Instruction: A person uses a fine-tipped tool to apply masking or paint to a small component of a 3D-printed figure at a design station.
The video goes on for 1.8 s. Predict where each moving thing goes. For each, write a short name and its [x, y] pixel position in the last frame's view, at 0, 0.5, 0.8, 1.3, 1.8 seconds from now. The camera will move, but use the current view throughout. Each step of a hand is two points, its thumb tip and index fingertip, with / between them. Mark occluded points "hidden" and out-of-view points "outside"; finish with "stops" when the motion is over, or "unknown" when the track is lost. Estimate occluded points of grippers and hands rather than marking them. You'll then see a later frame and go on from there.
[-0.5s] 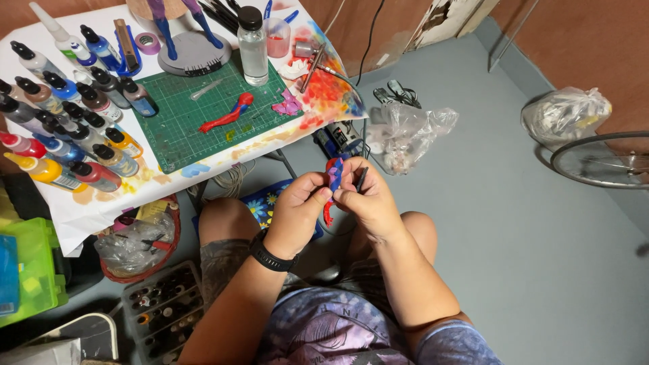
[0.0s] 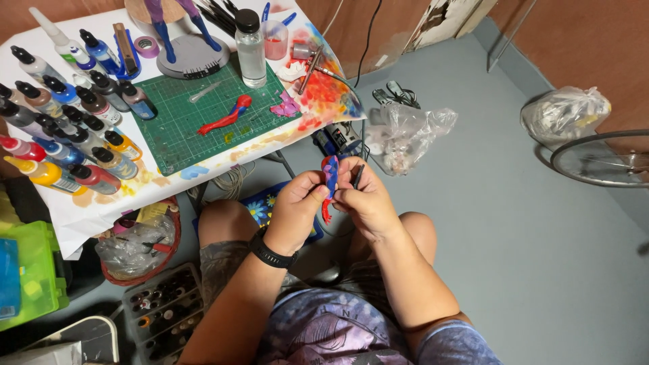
dark fine-tipped tool: [358, 176] [356, 176] [354, 176] [361, 180] [361, 204]
right hand: [336, 196]/[340, 172] [333, 193]/[339, 171] [333, 194]/[336, 171] [343, 180]/[341, 168] [337, 191]/[338, 188]

